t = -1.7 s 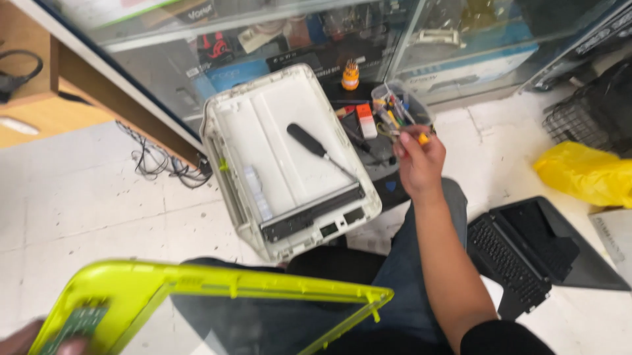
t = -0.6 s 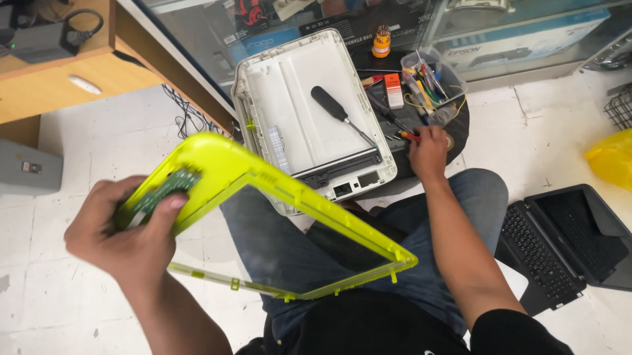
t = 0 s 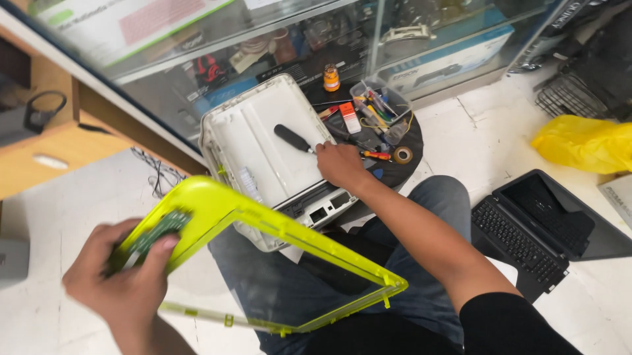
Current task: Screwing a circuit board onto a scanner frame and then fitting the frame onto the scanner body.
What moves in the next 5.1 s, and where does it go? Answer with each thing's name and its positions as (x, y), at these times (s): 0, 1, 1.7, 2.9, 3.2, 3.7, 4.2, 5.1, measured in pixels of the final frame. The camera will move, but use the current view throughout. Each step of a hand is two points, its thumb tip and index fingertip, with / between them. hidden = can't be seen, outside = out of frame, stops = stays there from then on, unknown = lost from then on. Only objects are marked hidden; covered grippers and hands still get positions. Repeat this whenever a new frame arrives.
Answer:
lime green scanner frame with glass: (255, 266) (219, 307) (125, 136) (251, 150) (251, 136) (258, 139) (264, 150) (260, 151)
black-handled screwdriver: (307, 148) (353, 129) (352, 113) stops
left hand: (172, 231)/(142, 224) (94, 323)/(54, 323) (214, 177)/(105, 135) (186, 193)/(178, 181) (192, 174)/(186, 164) (203, 176)/(197, 166) (220, 190)/(207, 181) (218, 196)/(206, 186)
right hand: (325, 159)/(325, 157) (358, 143)/(365, 139) (386, 148)/(329, 168) (322, 139)/(305, 113) (313, 122)/(294, 101) (310, 113)/(305, 106) (305, 134)/(311, 120) (308, 138)/(315, 125)

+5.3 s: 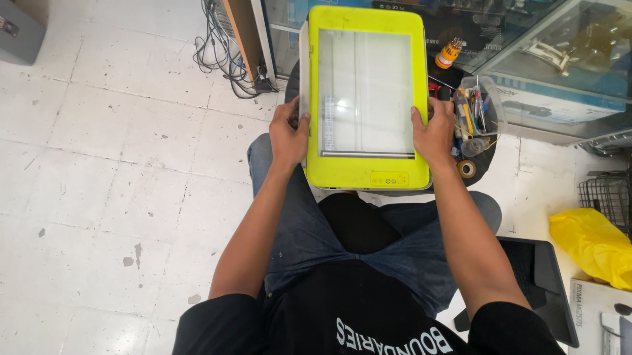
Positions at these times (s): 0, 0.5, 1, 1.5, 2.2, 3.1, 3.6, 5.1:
left hand: (305, 116)/(298, 99) (305, 113)/(298, 96) (307, 113)/(301, 95) (308, 116)/(302, 99) (306, 115)/(300, 99) (307, 121)/(301, 104) (307, 114)/(301, 97) (314, 101)/(298, 91)

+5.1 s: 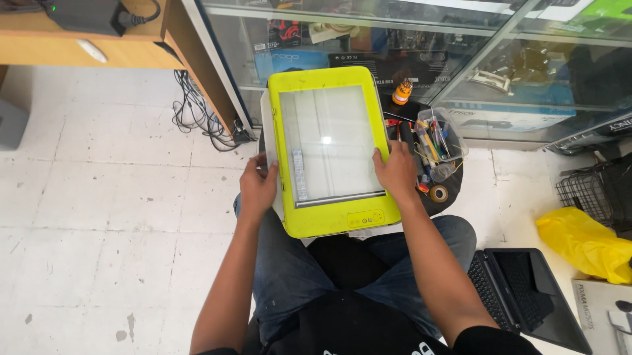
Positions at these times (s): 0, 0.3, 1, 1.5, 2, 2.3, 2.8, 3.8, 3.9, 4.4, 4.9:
left hand: (280, 162)/(266, 153) (277, 133)/(265, 129) (277, 131)/(267, 127) (284, 162)/(269, 151) (296, 187)/(282, 171) (296, 192)/(284, 179) (287, 202)/(262, 188) (306, 230)/(282, 215) (308, 229)/(283, 215) (321, 227)/(287, 218) (318, 227)/(289, 217)
right hand: (374, 150)/(387, 144) (376, 148)/(388, 146) (377, 150)/(391, 145) (377, 150)/(388, 134) (377, 147)/(387, 132) (372, 151)/(383, 136) (382, 171)/(397, 158) (376, 214)/(386, 204) (361, 215)/(379, 207) (341, 218)/(361, 213) (342, 219)/(361, 215)

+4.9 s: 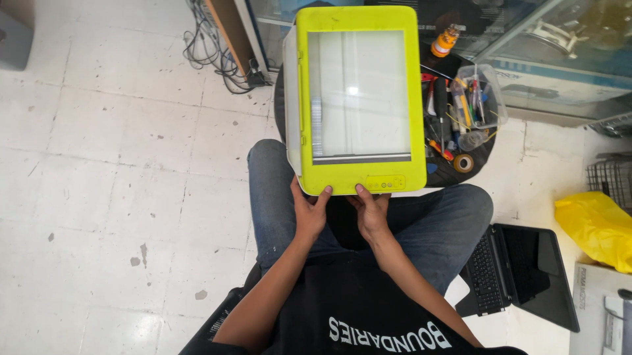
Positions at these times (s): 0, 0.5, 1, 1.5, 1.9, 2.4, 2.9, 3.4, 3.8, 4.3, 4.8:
lime green scanner frame with glass: (359, 99) (361, 100) (361, 99) (362, 100) (359, 101) (363, 103) (362, 104) (357, 104) (357, 111) stops
left hand: (330, 186)/(299, 171) (336, 180)/(301, 169) (359, 188)/(296, 172) (363, 183)/(300, 171) (374, 213)/(359, 209) (391, 196)/(402, 192) (392, 197)/(403, 190) (387, 191)/(401, 183) (387, 176)/(391, 153) (332, 6)/(327, 8) outside/(325, 12)
right hand: (356, 180)/(377, 179) (422, 178)/(406, 174) (402, 183)/(403, 171) (402, 180)/(404, 171) (418, 173)/(420, 157) (407, 177)/(407, 165) (417, 95)/(406, 106) (408, 15)/(408, 43) (406, 5)/(414, 18) outside/(395, 13) outside/(393, 15)

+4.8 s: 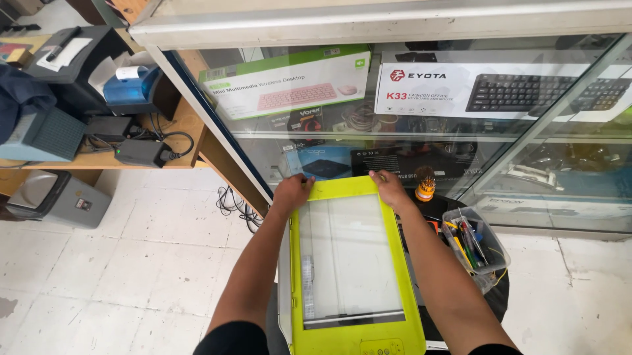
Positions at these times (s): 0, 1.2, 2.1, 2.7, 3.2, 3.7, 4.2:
left hand: (320, 178)/(312, 186) (331, 171)/(317, 185) (333, 258)/(309, 232) (300, 205)/(290, 201) (298, 189)/(300, 183) (298, 188)/(300, 186) (304, 190)/(313, 184)
right hand: (369, 172)/(368, 181) (394, 212)/(397, 230) (396, 246)/(398, 261) (398, 244)/(399, 259) (402, 239)/(400, 250) (379, 182)/(380, 182) (365, 176)/(366, 176)

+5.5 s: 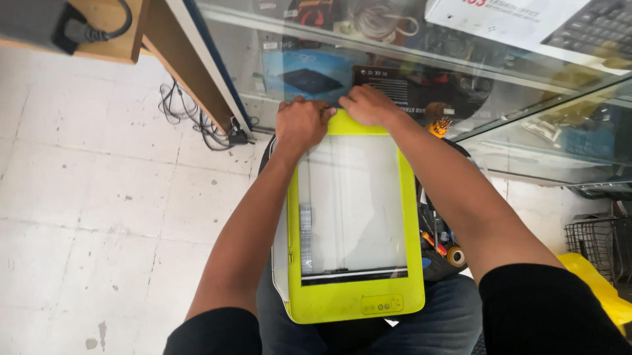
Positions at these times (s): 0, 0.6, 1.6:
right hand: (339, 98)/(348, 107) (397, 99)/(395, 114) (428, 202)/(412, 226)

